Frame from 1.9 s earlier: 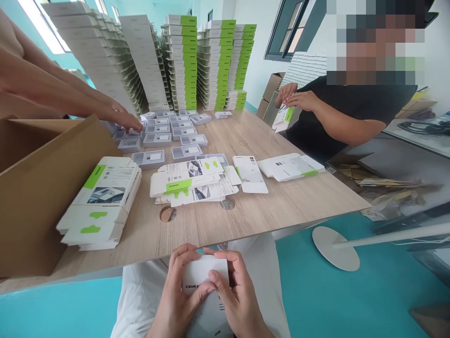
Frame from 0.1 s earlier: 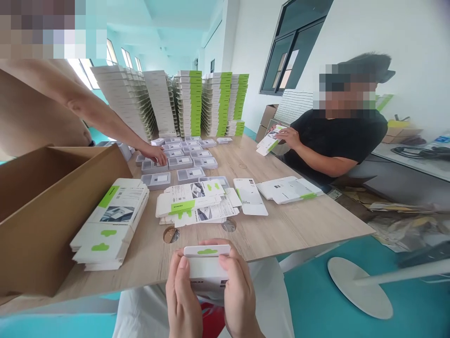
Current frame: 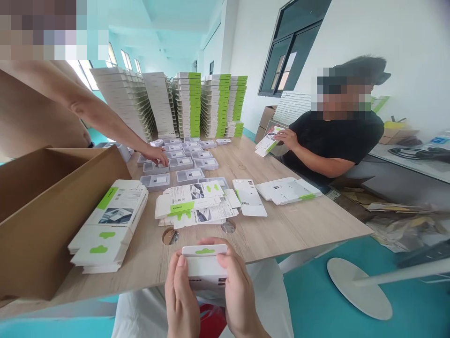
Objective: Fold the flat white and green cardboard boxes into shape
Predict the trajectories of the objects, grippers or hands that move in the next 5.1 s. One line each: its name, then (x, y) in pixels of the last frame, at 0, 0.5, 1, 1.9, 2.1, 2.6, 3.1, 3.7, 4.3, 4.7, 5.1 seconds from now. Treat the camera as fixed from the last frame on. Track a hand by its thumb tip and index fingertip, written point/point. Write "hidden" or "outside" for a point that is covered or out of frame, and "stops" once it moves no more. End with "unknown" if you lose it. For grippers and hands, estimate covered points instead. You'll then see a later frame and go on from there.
white and green cardboard box: (205, 271) (211, 265) (206, 239) (256, 192) (249, 183) stops
white and green cardboard box: (188, 197) (188, 197) (188, 197) (194, 197) (189, 196) (207, 231) (206, 260) (211, 252) (205, 239) (207, 243) (205, 254)
left hand: (177, 251)/(185, 255) (211, 250)/(201, 239) (215, 249)/(206, 247) (186, 211)/(188, 206) (175, 212)/(179, 208) (189, 240)/(192, 257) (180, 302)/(210, 261) (202, 265)/(210, 254) (200, 245)/(199, 252) (199, 241)/(193, 238) (190, 241)/(172, 224)
right hand: (221, 249)/(205, 243) (237, 235)/(216, 227) (225, 241)/(219, 229) (249, 212)/(243, 198) (264, 205)/(244, 192) (219, 208)/(222, 200) (207, 225)/(218, 234) (225, 213)/(221, 199) (214, 237)/(205, 231) (214, 237)/(206, 232) (220, 239)/(217, 220)

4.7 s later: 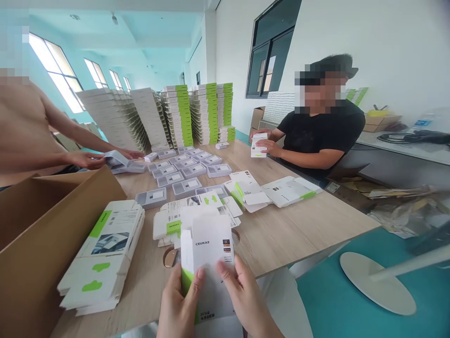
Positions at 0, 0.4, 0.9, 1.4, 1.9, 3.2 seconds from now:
white and green cardboard box: (209, 266) (207, 281) (212, 310) (221, 337) outside outside
left hand: (201, 262)/(195, 258) (190, 264)/(171, 244) (200, 301)/(193, 285) unknown
right hand: (217, 256)/(208, 250) (223, 258)/(218, 235) (224, 286)/(218, 285) (255, 287)/(239, 286) (234, 319)/(211, 315) (218, 285)/(214, 290)

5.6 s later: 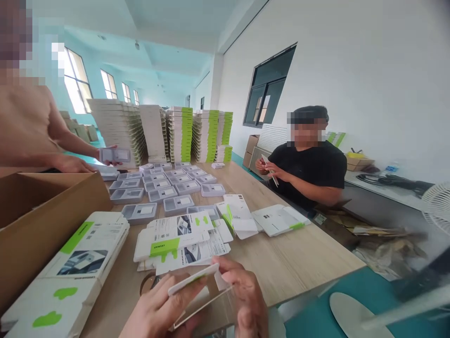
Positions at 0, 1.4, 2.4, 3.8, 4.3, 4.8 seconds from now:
white and green cardboard box: (200, 299) (197, 278) (194, 277) (193, 262) stops
left hand: (195, 317)/(206, 289) (184, 264)/(189, 267) (175, 262)/(173, 255) (179, 248)/(180, 245) (186, 248)/(184, 244) (185, 247)/(182, 248)
right hand: (240, 320)/(222, 285) (214, 254)/(219, 258) (215, 264)/(215, 262) (211, 247)/(200, 243) (208, 244)/(199, 239) (206, 245)/(203, 240)

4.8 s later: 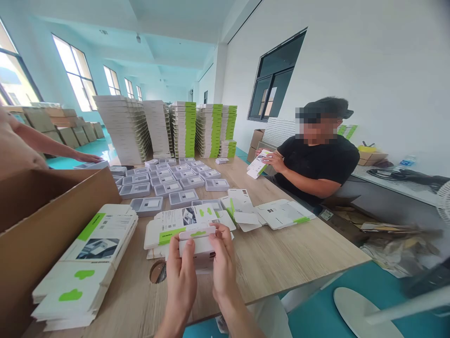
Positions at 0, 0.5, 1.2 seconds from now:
white and green cardboard box: (199, 247) (201, 251) (208, 248)
right hand: (212, 233)/(208, 228) (214, 239)/(206, 238) (213, 239)/(219, 223)

